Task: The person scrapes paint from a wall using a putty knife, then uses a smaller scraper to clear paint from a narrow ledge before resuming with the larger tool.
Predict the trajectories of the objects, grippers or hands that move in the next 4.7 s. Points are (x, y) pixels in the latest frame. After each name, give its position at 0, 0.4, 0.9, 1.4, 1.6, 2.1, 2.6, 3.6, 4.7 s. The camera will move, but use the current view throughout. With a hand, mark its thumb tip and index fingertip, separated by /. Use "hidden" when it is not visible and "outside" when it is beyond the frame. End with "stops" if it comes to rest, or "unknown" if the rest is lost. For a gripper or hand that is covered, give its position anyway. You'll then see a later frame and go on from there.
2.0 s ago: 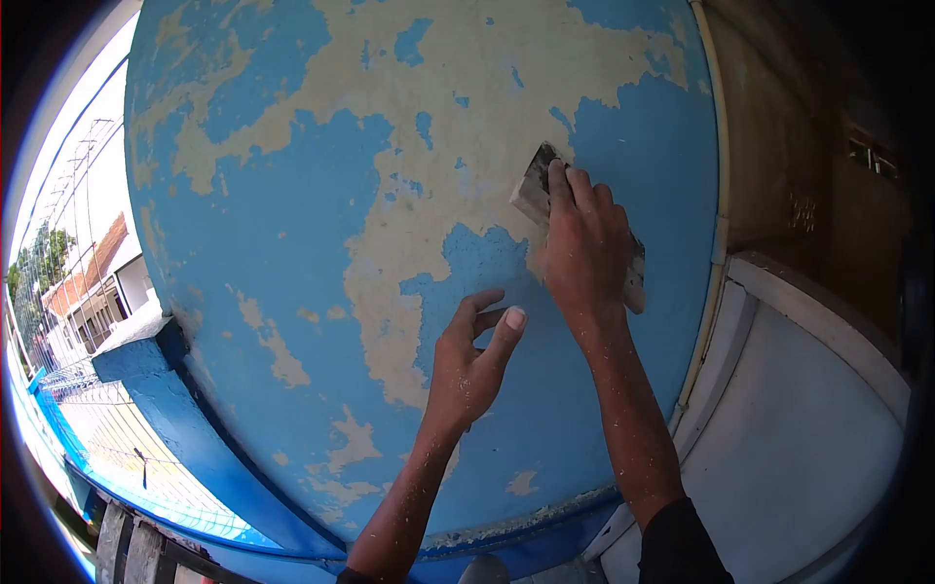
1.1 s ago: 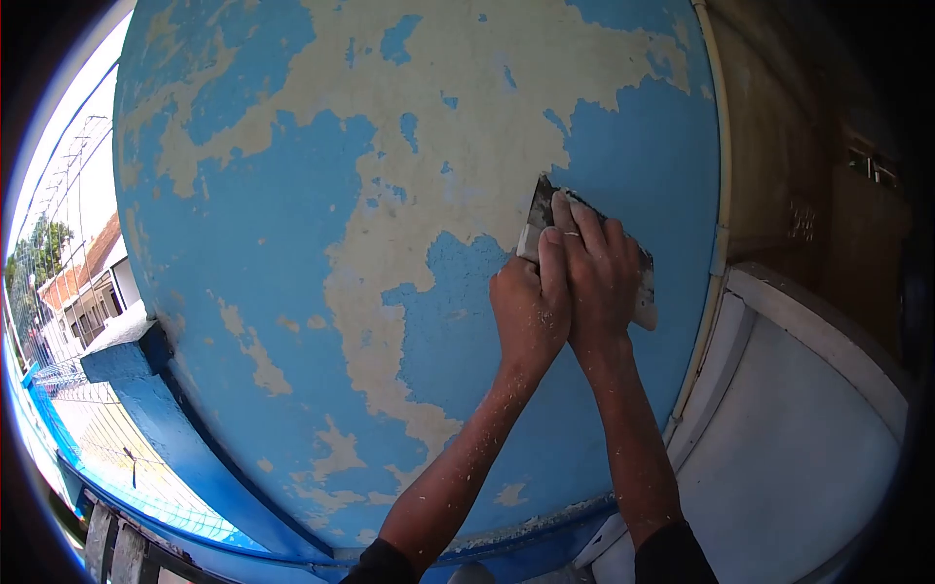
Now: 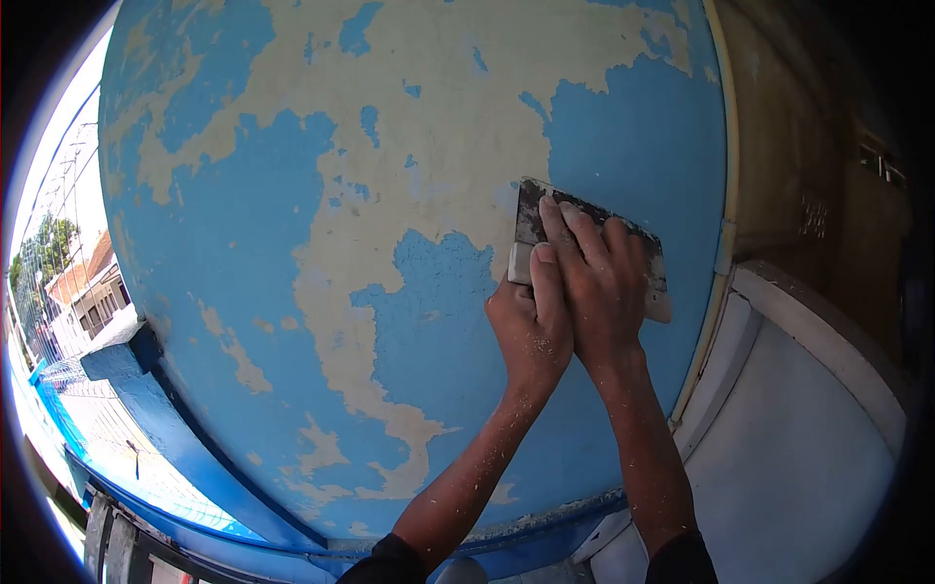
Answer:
wide paint-stained putty knife: (589, 250) (589, 291) (597, 231) (603, 152) (589, 184) (483, 168) (472, 114) (467, 134) (486, 258)
left hand: (538, 250)/(560, 278) (541, 291)/(558, 310) (543, 214)/(566, 248) (545, 120)/(573, 177) (530, 161)/(559, 219) (402, 178)/(454, 214) (385, 111)/(439, 146) (388, 132)/(440, 167) (372, 318)/(406, 330)
right hand: (549, 262)/(552, 214) (553, 287)/(559, 243) (561, 227)/(562, 180) (561, 152)/(555, 108) (548, 176)/(543, 132) (444, 179)/(430, 137) (434, 123)/(417, 83) (429, 139)/(410, 98) (481, 193)/(498, 150)

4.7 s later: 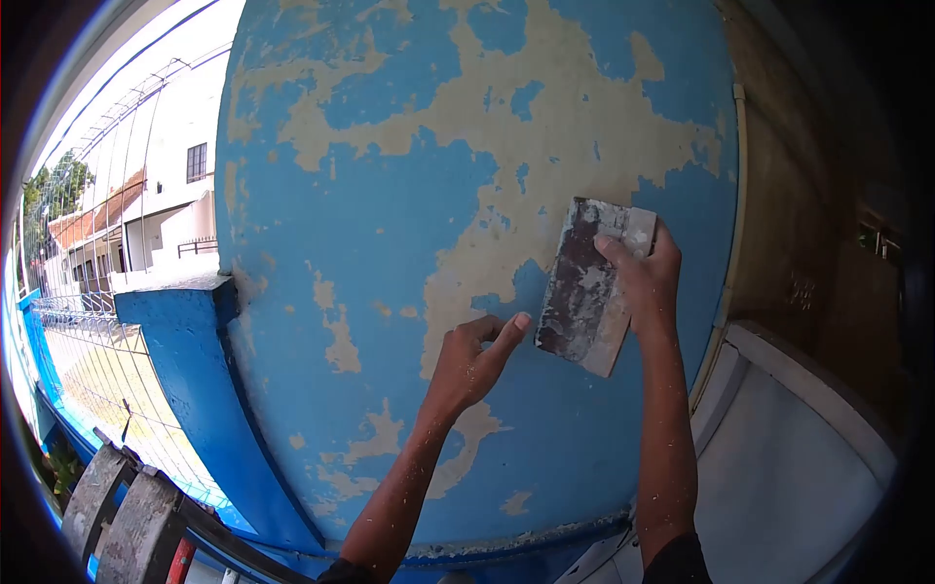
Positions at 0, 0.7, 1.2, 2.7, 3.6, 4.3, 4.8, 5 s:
wide paint-stained putty knife: (595, 286) (510, 302) (487, 258) (473, 264) (506, 219) (561, 222) (534, 145) (532, 132)
left hand: (520, 312)/(513, 332) (459, 313)/(471, 337) (434, 262)/(447, 277) (416, 254)/(431, 269) (450, 212)/(461, 227) (516, 210)/(518, 222) (488, 138)/(492, 159) (484, 123)/(483, 143)
right hand: (603, 245)/(612, 220) (560, 244)/(567, 240) (546, 200)/(552, 207) (537, 200)/(545, 214) (570, 170)/(575, 183) (617, 170)/(630, 190) (596, 110)/(604, 125) (594, 104)/(603, 122)

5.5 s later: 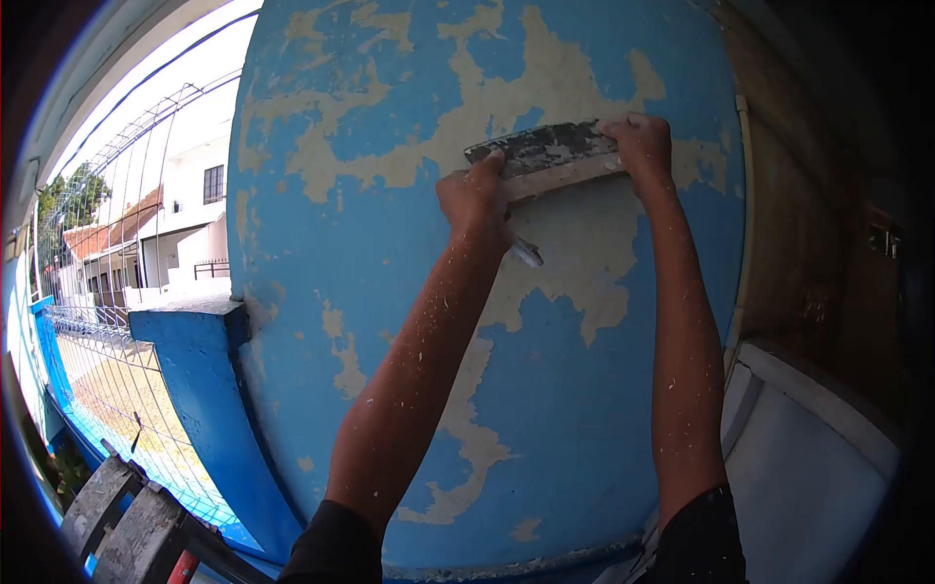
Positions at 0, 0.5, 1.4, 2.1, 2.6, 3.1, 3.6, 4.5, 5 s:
wide paint-stained putty knife: (545, 159) (503, 172) (401, 563) (378, 545) (382, 564) (362, 572) (316, 538) (373, 540) (327, 523)
left hand: (502, 159)/(500, 179) (446, 163)/(448, 179) (370, 549)/(361, 565) (325, 531)/(333, 543) (335, 542)/(335, 567) (316, 563)/(313, 567) (292, 546)/(279, 541) (337, 572)/(350, 557) (299, 540)/(274, 513)
right hand: (603, 124)/(614, 142) (568, 130)/(578, 146) (634, 305)/(655, 273) outside/(508, 570) (588, 546)/(606, 538) (522, 566)/(535, 550) outside/(441, 573) (508, 575)/(518, 563) outside

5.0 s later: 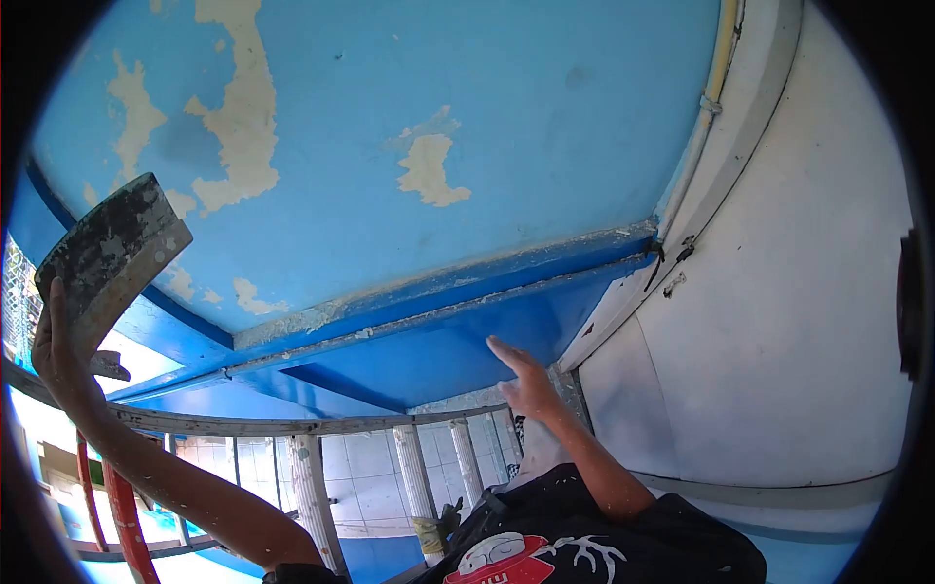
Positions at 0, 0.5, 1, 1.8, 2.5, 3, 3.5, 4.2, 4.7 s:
wide paint-stained putty knife: (114, 266) (161, 270) (477, 321) (426, 279) (422, 290) (380, 258) (340, 293) (304, 289) (295, 307)
left hand: (63, 304)/(54, 285) (94, 312)/(100, 305) (427, 333)/(436, 347) (445, 293)/(429, 281) (387, 309)/(393, 319) (373, 288)/(387, 286) (335, 284)/(357, 290) (291, 296)/(321, 283) (282, 310)/(313, 290)
right hand: (502, 375)/(489, 342) (501, 335)/(496, 311) (522, 294)/(521, 299) (428, 304)/(433, 259) (460, 304)/(476, 250) (409, 268)/(395, 250) (362, 294)/(355, 281) (323, 294)/(313, 276) (312, 304)/(305, 293)

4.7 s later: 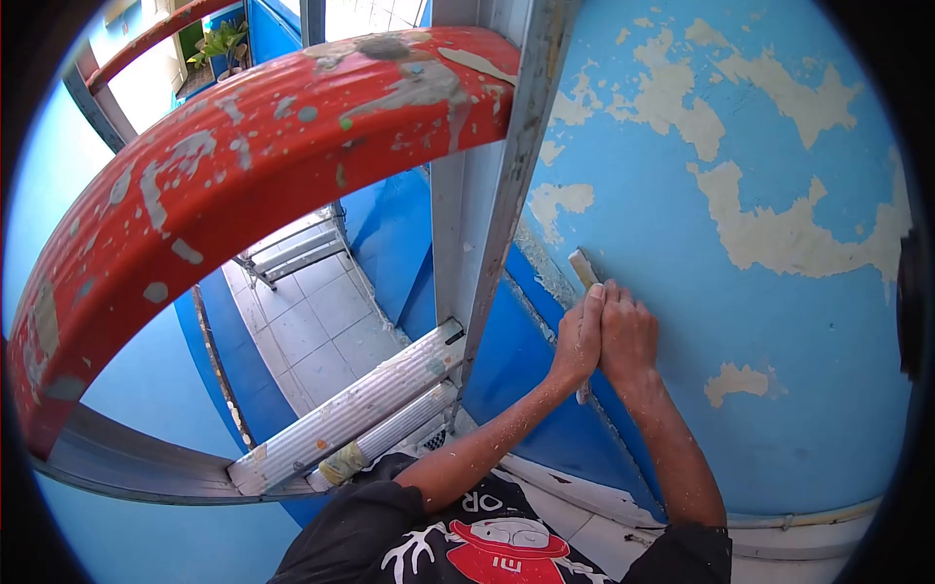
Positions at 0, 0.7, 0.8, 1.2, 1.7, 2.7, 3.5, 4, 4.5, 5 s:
wide paint-stained putty knife: (593, 286) (611, 297) (616, 299) (589, 290) (573, 269) (626, 304) (620, 331) (623, 327) (569, 345) (580, 310)
left hand: (599, 282)/(616, 302) (608, 309)/(625, 327) (608, 301)/(625, 320) (591, 297)/(612, 322) (574, 276)/(594, 306) (619, 310)/(632, 328) (622, 339)/(632, 360) (630, 343)/(632, 343) (542, 328)/(544, 329) (550, 300)/(548, 305)
right hand: (602, 305)/(611, 294) (616, 317)/(624, 315) (614, 310)/(622, 308) (600, 302)/(608, 301) (585, 285)/(593, 286) (625, 319)/(634, 318) (626, 350)/(633, 336) (626, 352)/(635, 338) (597, 417)/(636, 386) (627, 339)/(616, 341)

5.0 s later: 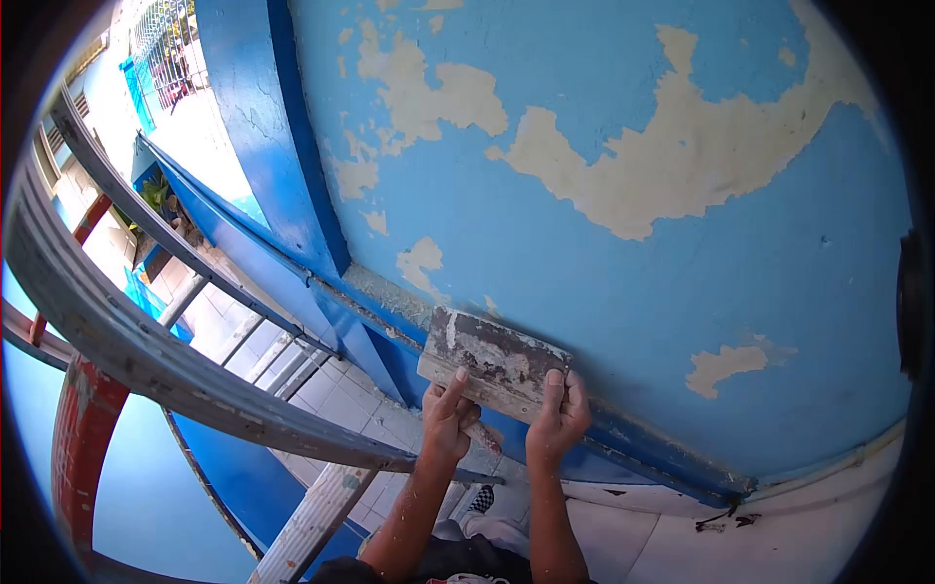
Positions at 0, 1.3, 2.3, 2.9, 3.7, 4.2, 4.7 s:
wide paint-stained putty knife: (494, 365) (465, 315) (496, 305) (488, 349) (441, 315) (455, 336) (541, 379)
left hand: (456, 369)/(465, 369) (420, 329)/(441, 334) (440, 317)/(459, 327) (443, 349)/(463, 356) (405, 333)/(427, 330) (406, 350)/(431, 347) (482, 369)/(501, 375)
right hand: (559, 375)/(549, 380) (519, 314)/(518, 322) (566, 306)/(558, 320) (546, 332)/(544, 339) (487, 303)/(490, 306) (510, 322)/(509, 335) (560, 418)/(612, 379)

